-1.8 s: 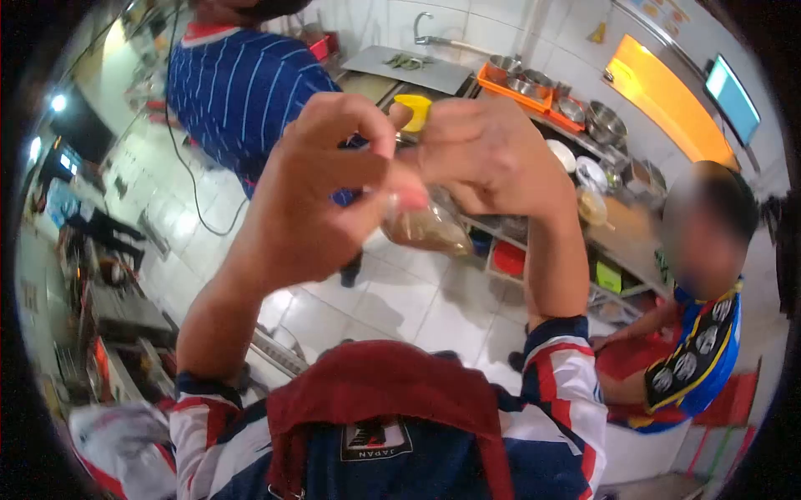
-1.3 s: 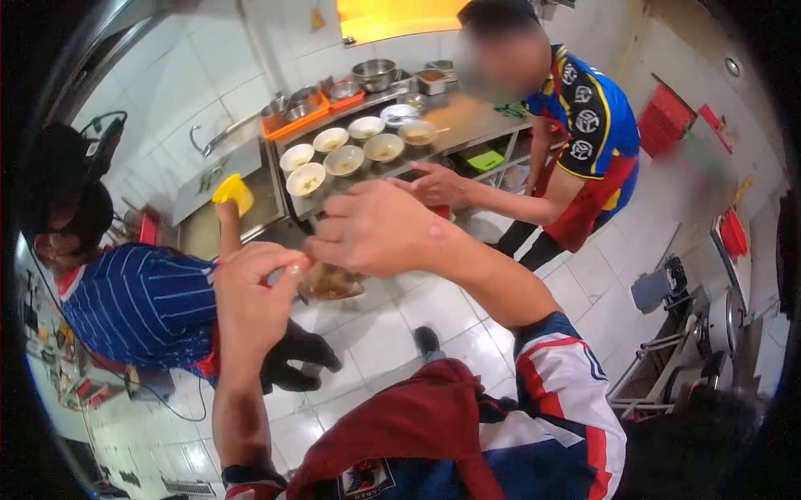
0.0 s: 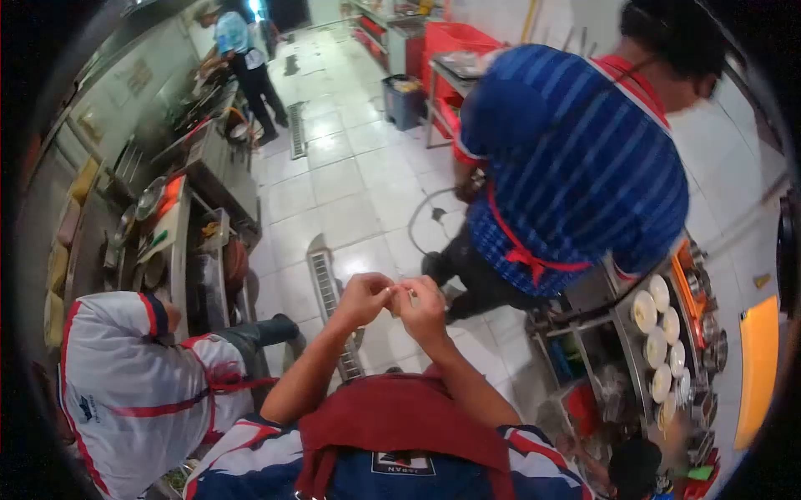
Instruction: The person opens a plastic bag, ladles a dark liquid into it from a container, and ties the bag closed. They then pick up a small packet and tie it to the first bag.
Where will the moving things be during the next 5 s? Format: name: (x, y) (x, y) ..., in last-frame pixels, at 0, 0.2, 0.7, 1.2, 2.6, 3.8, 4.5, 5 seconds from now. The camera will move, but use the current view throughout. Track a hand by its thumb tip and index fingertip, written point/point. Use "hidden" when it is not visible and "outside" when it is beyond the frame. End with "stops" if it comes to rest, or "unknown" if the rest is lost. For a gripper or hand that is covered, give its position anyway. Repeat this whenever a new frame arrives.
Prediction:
small clear packet of brown liquid: (396, 301) (348, 255) (323, 98) (318, 45) outside outside outside outside
left hand: (392, 289)/(393, 291) (345, 247)/(347, 247) (317, 105)/(316, 106) (314, 48)/(314, 50) outside outside outside outside
right hand: (399, 288)/(400, 287) (352, 243)/(353, 239) (317, 101)/(319, 93) (314, 50)/(317, 45) outside outside outside outside

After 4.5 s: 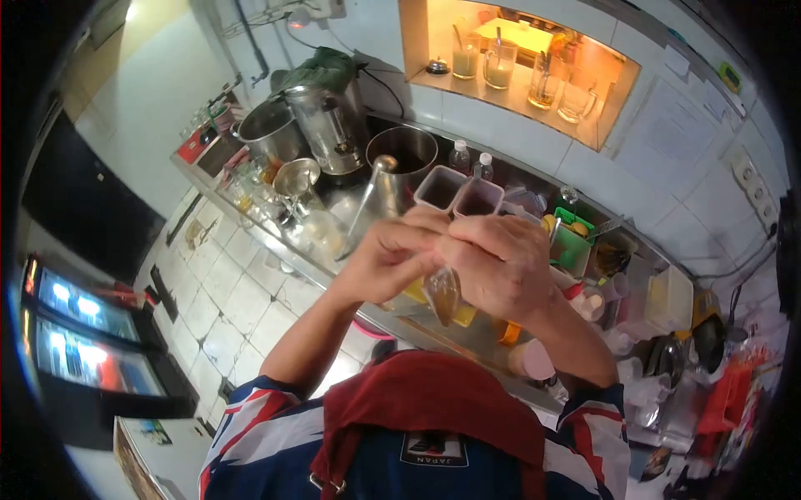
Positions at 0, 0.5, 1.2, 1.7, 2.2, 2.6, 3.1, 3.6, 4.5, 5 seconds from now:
small clear packet of brown liquid: (442, 294) (371, 259) hidden hidden (481, 336) (503, 324) (497, 320) (493, 321) (486, 323) (486, 323)
small clear plastic bag: hidden hidden hidden hidden hidden hidden (604, 394) (576, 385) (460, 271) (427, 251)
left hand: (443, 262)/(456, 250) (378, 256)/(389, 246) (415, 305)/(421, 299) (452, 348)/(462, 348) (496, 329)/(495, 327) (492, 297)/(489, 291) (494, 329)/(493, 305) (522, 336)/(533, 314) (431, 270)/(433, 249) (390, 237)/(391, 245)
right hand: (450, 259)/(450, 251) (381, 242)/(402, 246) (418, 298)/(419, 312) (460, 343)/(462, 351) (569, 390)/(572, 390) (579, 398)/(587, 395) (608, 402)/(609, 402) (580, 379)/(592, 375) (508, 271)/(501, 264) (477, 240)/(474, 249)

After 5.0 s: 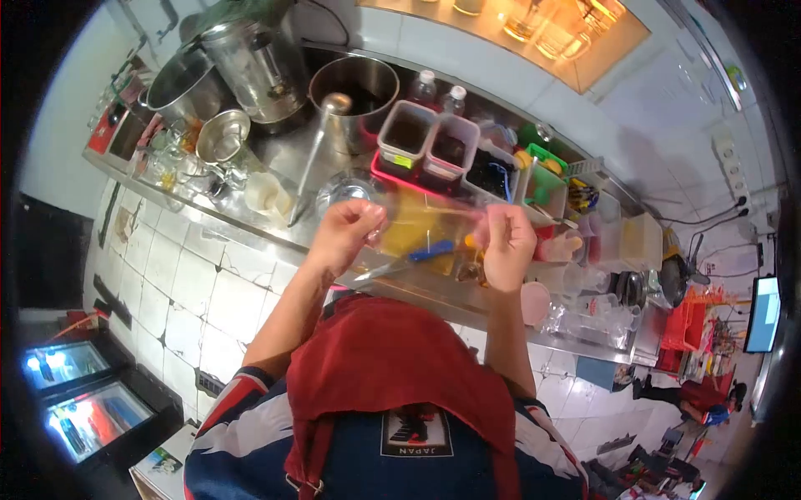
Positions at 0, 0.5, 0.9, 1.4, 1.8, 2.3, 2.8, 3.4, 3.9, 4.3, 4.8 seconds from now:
small clear plastic bag: (432, 225) (334, 225) (294, 245) (316, 236) (331, 235) (399, 233) (413, 234) (401, 243) (395, 254) (395, 255) (393, 244)
left hand: (379, 210)/(381, 219) (335, 230)/(324, 227) (287, 226)/(279, 223) (297, 222)/(304, 231) (303, 201)/(318, 201) (393, 233)/(411, 214) (420, 235)/(414, 227) (405, 237)/(411, 230) (396, 236)/(409, 230) (389, 229)/(409, 220) (381, 232)/(404, 221)
right hand: (492, 209)/(487, 219) (331, 231)/(341, 231) (310, 240)/(311, 236) (336, 225)/(335, 221) (363, 233)/(361, 226) (426, 231)/(433, 220) (435, 246)/(443, 228) (418, 262)/(419, 228) (409, 258)/(412, 235) (395, 272)/(398, 201) (399, 269)/(413, 187)

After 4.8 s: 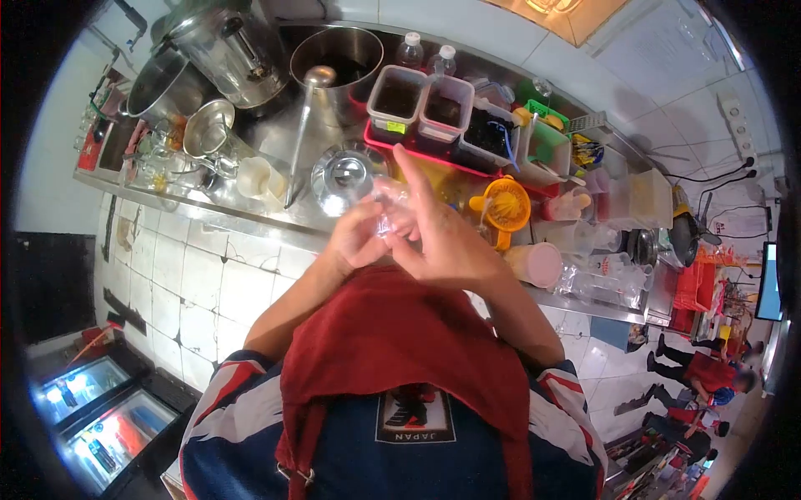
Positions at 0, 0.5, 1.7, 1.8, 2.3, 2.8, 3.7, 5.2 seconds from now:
small clear plastic bag: (389, 215) (391, 220) (384, 197) (381, 194) (369, 189) (353, 167) (379, 131) (391, 108)
small steel ladle with flat handle: (424, 91) (424, 91) (424, 91) (424, 91) (424, 91) (424, 91) (427, 73) (436, 49)
left hand: (376, 203)/(401, 189) (400, 220)/(409, 197) (388, 190)/(405, 173) (387, 186)/(407, 170) (354, 188)/(394, 173) (323, 157)/(359, 146) (364, 118)/(383, 122) (376, 89)/(390, 94)
right hand: (398, 241)/(404, 151) (396, 250)/(397, 159) (407, 188)/(390, 172) (404, 191)/(390, 173) (387, 190)/(382, 179) (437, 88)/(452, 85) (446, 58)/(441, 69) (480, 24)/(472, 34)

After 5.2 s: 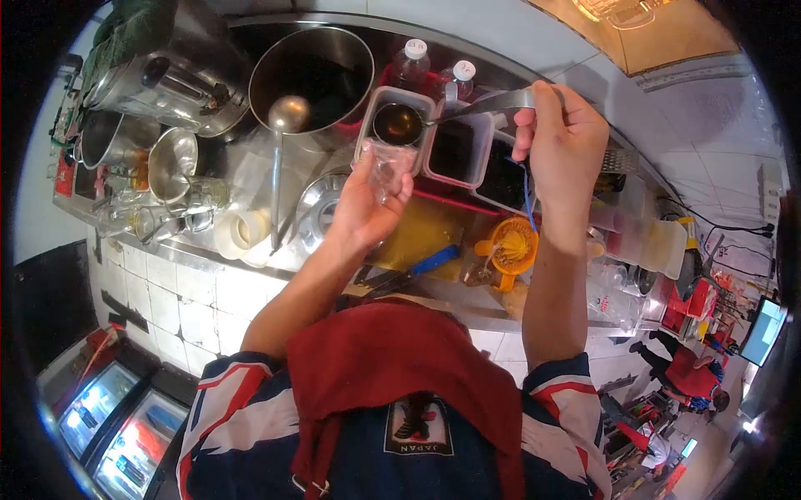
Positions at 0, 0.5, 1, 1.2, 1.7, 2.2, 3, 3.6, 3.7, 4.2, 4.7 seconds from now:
small clear plastic bag: (387, 172) (385, 170) (387, 166) (386, 164) (395, 156) (398, 143) (413, 120) (418, 122) (416, 126) (364, 176) (364, 169)
small steel ladle with flat handle: (457, 112) (461, 126) (479, 144) (489, 149) (516, 159) (545, 212) (589, 266) (593, 268) (628, 237) (439, 140) (422, 131)
left hand: (365, 146)/(385, 148) (363, 143)/(391, 144) (361, 139)/(393, 140) (359, 136)/(393, 137) (358, 124)/(395, 117) (349, 101)/(402, 88) (356, 77)/(430, 70) (361, 77)/(432, 69) (356, 84)/(426, 75) (316, 157)/(371, 145) (323, 155)/(372, 144)
right hand: (538, 85)/(520, 98) (542, 106)/(523, 127) (549, 148)/(535, 150) (559, 158)/(545, 158) (599, 196)/(579, 195) (593, 292)/(590, 284) (567, 346)/(572, 336) (588, 343)/(588, 338) (615, 335)/(617, 323) (469, 161)/(468, 156) (447, 155)/(447, 151)

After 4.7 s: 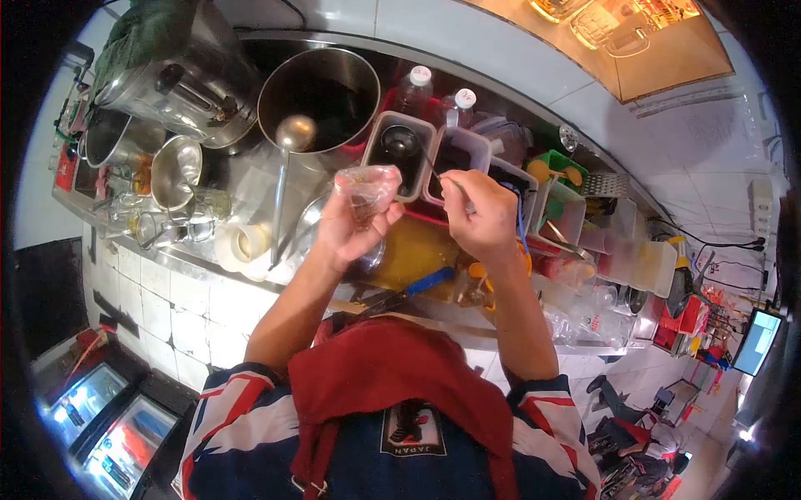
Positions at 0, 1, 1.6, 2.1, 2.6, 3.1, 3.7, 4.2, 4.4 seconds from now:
small clear plastic bag: (369, 192) (394, 194) (406, 189) (414, 150) (404, 159) (374, 223) (402, 331) (450, 366) (458, 351)
small steel ladle with flat handle: (427, 160) (475, 160) (480, 177) (466, 171) (510, 131) (406, 162) (419, 145) stops
left hand: (331, 177)/(376, 168) (359, 164)/(412, 161) (366, 155)/(421, 148) (378, 117)/(432, 113) (357, 139)/(414, 133) (328, 199)/(387, 195) (361, 293)/(416, 298) (414, 315)/(424, 301) (429, 328)/(431, 324)
right hand: (449, 183)/(448, 178) (624, 203)/(595, 199) (595, 275)/(581, 264) (529, 302)/(534, 289) (603, 247)/(586, 232) (429, 192)/(439, 185) (425, 334)/(418, 320) (465, 364)/(467, 360) (470, 354)/(472, 349)

